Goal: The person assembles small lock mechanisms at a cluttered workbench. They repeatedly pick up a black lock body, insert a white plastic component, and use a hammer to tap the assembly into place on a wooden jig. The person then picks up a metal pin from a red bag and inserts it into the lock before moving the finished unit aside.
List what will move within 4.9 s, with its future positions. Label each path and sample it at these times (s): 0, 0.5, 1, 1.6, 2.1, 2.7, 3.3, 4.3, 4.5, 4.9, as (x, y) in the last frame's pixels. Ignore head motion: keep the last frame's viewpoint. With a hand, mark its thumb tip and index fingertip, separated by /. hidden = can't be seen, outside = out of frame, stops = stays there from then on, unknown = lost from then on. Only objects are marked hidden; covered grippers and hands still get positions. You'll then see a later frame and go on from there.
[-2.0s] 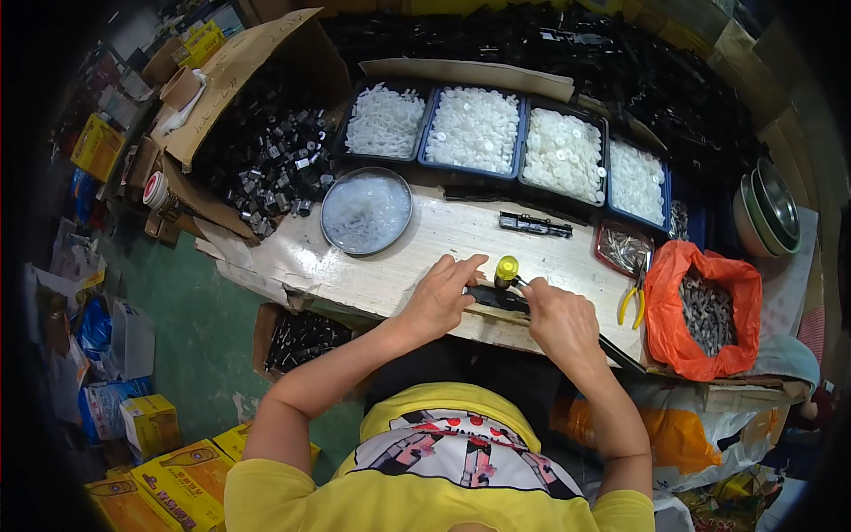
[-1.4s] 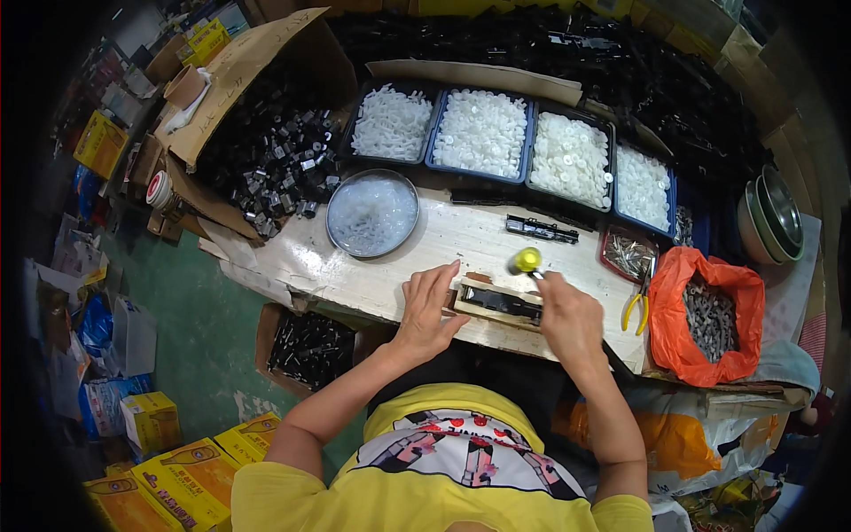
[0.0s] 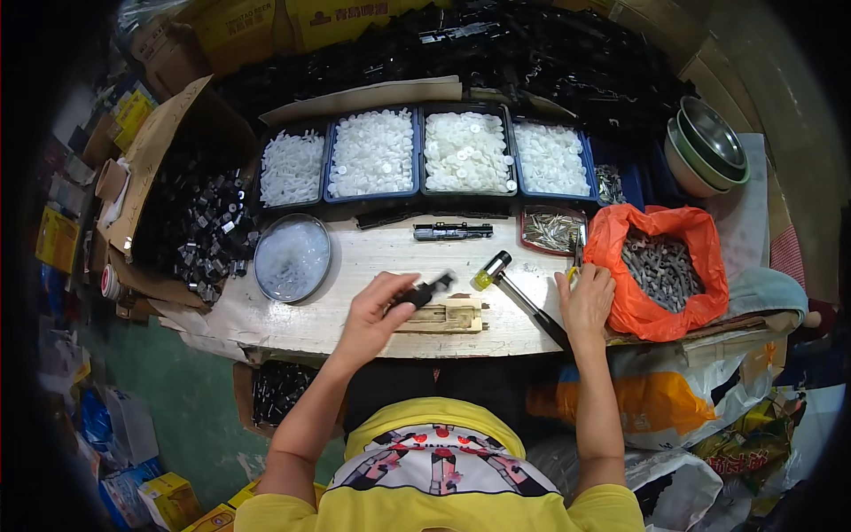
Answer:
yellow-handled pliers: (576, 266) (491, 314) (435, 337) (433, 355) (469, 319) (576, 261) (565, 273) stops
assembled black mechanism: (419, 294) (399, 323) (389, 331) (389, 375) hidden hidden hidden hidden hidden hidden
open black mechanism housing: (452, 231) (452, 231) (452, 231) (452, 231) (452, 231) (452, 231) (447, 235) (404, 320) (412, 318) (412, 317)
small metal motor: hidden hidden hidden hidden hidden hidden hidden (377, 310) (397, 313) (399, 313)
left hand: (414, 312)/(418, 281) (405, 315)/(410, 294) (410, 327)/(406, 305) (406, 342)/(417, 342) (318, 379)/(319, 371) (243, 363)/(245, 364) (238, 265)/(222, 255) (389, 312)/(387, 304) (409, 305)/(403, 303) (406, 310)/(395, 302)
right hand: (563, 278)/(576, 275) (491, 320)/(500, 316) (444, 348)/(454, 332) (452, 366)/(460, 354) (487, 325)/(497, 316) (579, 261)/(588, 260) (458, 239)/(449, 233) (440, 311)/(429, 302) (442, 307)/(431, 299) (442, 306)/(435, 296)

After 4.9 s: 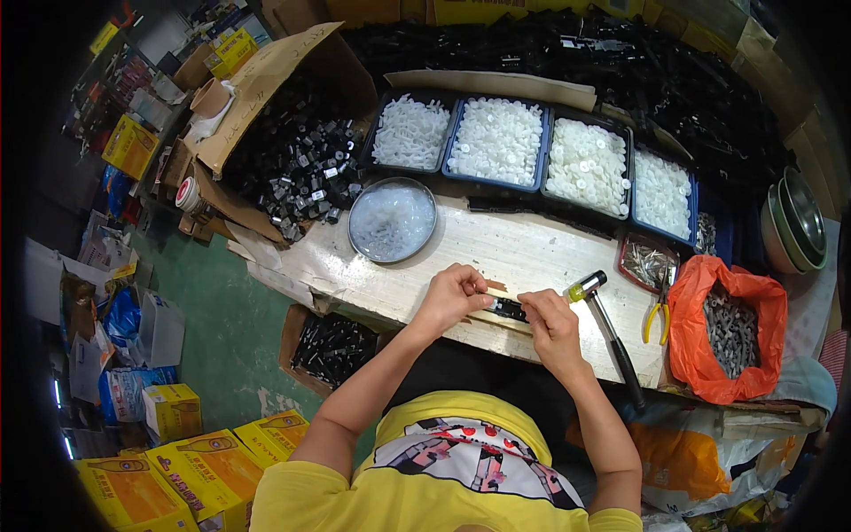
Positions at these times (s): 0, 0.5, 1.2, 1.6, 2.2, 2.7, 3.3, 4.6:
open black mechanism housing: (509, 310) (524, 311) (524, 311) (524, 311) (524, 311) (514, 308) (504, 304) (533, 314)
small white plastic gear: hidden hidden (508, 169) (526, 283) (522, 287) (512, 293) (505, 302) (497, 309)
thin metal pin: hidden hidden hidden (545, 287) (525, 284) (514, 295) hidden hidden
left hand: (492, 301)/(484, 291) (517, 161)/(506, 156) (506, 168)/(507, 166) (513, 273)/(519, 265) (515, 296)/(523, 279) (505, 305)/(509, 284) (499, 308)/(504, 292) (541, 182)/(541, 179)
right hand: (530, 307)/(527, 295) (648, 263)/(650, 260) (652, 264)/(650, 257) (558, 287)/(558, 282) (527, 289)/(531, 280) (517, 300)/(521, 297) (518, 309)/(513, 303) (652, 268)/(650, 265)

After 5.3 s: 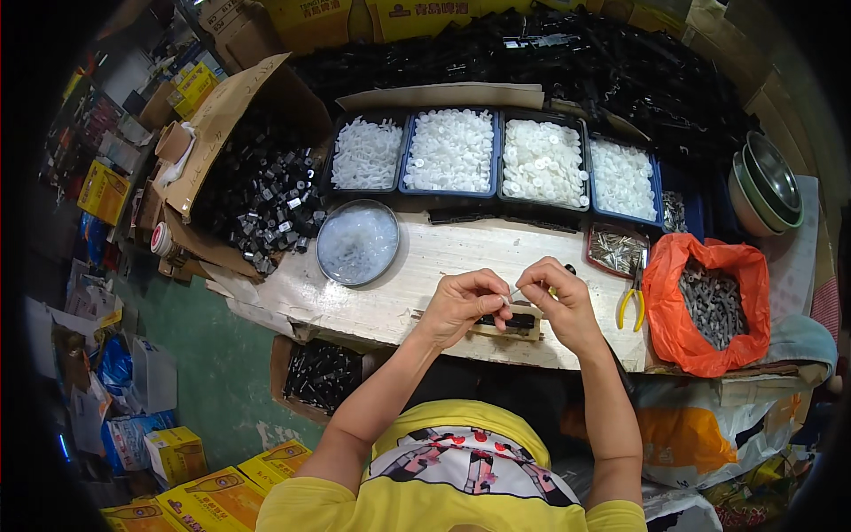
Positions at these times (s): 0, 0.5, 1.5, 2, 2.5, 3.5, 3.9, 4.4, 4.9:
open black mechanism housing: (500, 319) (500, 319) (481, 314) (505, 318) stops
small cream plastic gear: (507, 301) (502, 307) (484, 313) hidden hidden hidden hidden hidden hidden
tiny white plastic gear: hidden hidden hidden hidden hidden (572, 272) (509, 305) stops
left hand: (498, 299)/(504, 294) (492, 310)/(498, 306) (480, 328)/(485, 307) (535, 301)/(537, 285) (612, 199)/(614, 194) (560, 261)/(569, 255) (497, 298)/(504, 294) (491, 305)/(500, 299) (500, 316)/(505, 306)
right hand: (524, 290)/(522, 288) (508, 302)/(506, 298) (502, 325)/(496, 318) (602, 280)/(603, 274) (606, 264)/(603, 255) (588, 277)/(591, 275) (536, 305)/(535, 296) (530, 315)/(519, 303) (531, 317)/(520, 301)

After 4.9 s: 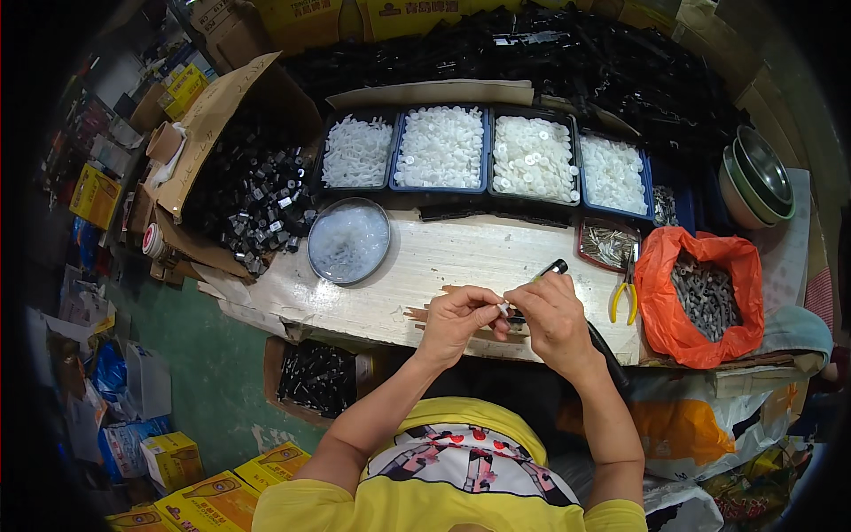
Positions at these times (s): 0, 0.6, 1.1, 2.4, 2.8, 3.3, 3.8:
tiny white plastic gear: (503, 306) (495, 309) (482, 309) (489, 314) stops
left hand: (493, 311)/(497, 302) (483, 309)/(484, 299) (475, 320)/(475, 314) (398, 170)/(392, 163) (387, 158)/(375, 148) (376, 173)/(367, 163) (370, 168)/(372, 161)
right hand: (524, 312)/(513, 296) (507, 318)/(509, 309) (495, 320)/(495, 320) (689, 302)/(698, 288) (689, 296)/(694, 289) (687, 306)/(690, 297) (693, 307)/(698, 299)

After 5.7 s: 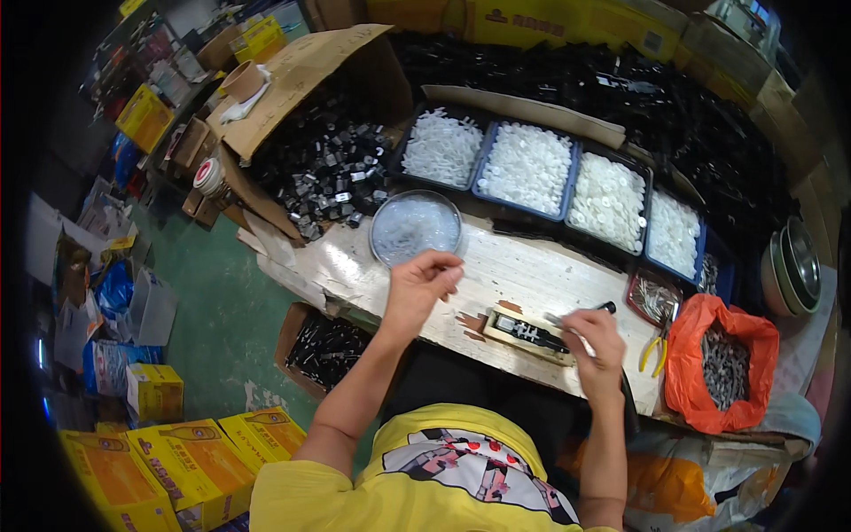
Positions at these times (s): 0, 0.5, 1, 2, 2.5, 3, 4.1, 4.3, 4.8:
grey plastic rod piece: (556, 321) (533, 317) (565, 341) (551, 341) (552, 341) (551, 342) (543, 343) (546, 344) (550, 345)
small translucent white plastic lever: (460, 270) (514, 304) (522, 313) (530, 334) (534, 335) (533, 335) hidden hidden hidden
left hand: (454, 269)/(453, 261) (508, 298)/(509, 295) (522, 322)/(523, 308) (525, 342)/(529, 339) (524, 340)/(527, 339) (523, 342)/(529, 339) (515, 346)/(522, 343) stops
right hand: (571, 336)/(572, 322) (544, 334)/(541, 323) (572, 352)/(577, 339) (571, 357)/(564, 346) (572, 358)/(561, 347) (576, 358)/(562, 346) (564, 362)/(550, 353) (565, 353)/(556, 343) (637, 126)/(636, 114)

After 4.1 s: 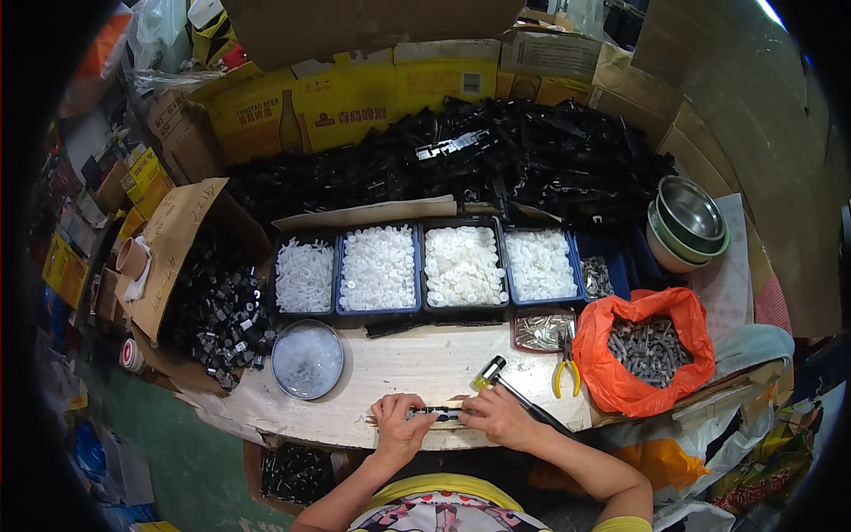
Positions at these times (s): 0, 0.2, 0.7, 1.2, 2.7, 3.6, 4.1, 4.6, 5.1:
mallet with yellow tip and black handle: (525, 402) (525, 402) (525, 402) (525, 402) (535, 400) (517, 430) (480, 412) (526, 400) (520, 394)
open black mechanism housing: (436, 414) (439, 415) (445, 415) (439, 413) (445, 416) (442, 414) (428, 413) (439, 417) (407, 409)
long black housing cover: hidden hidden hidden (505, 247) (443, 411) (440, 412) (427, 411) (438, 414) (411, 409)
left hand: (430, 424)/(434, 419) (430, 425)/(435, 419) (435, 425)/(439, 421) (433, 422)/(438, 418) (409, 425)/(439, 413) (408, 417)/(428, 396) (407, 424)/(388, 395) (424, 427)/(413, 394) (402, 395)/(403, 369)
right hand: (481, 420)/(463, 418) (477, 413)/(464, 408) (470, 181)/(464, 171) (509, 221)/(501, 208) (522, 397)/(522, 384) (489, 425)/(493, 419) (439, 402)/(447, 401) (485, 391)/(494, 391) (567, 373)/(578, 367)

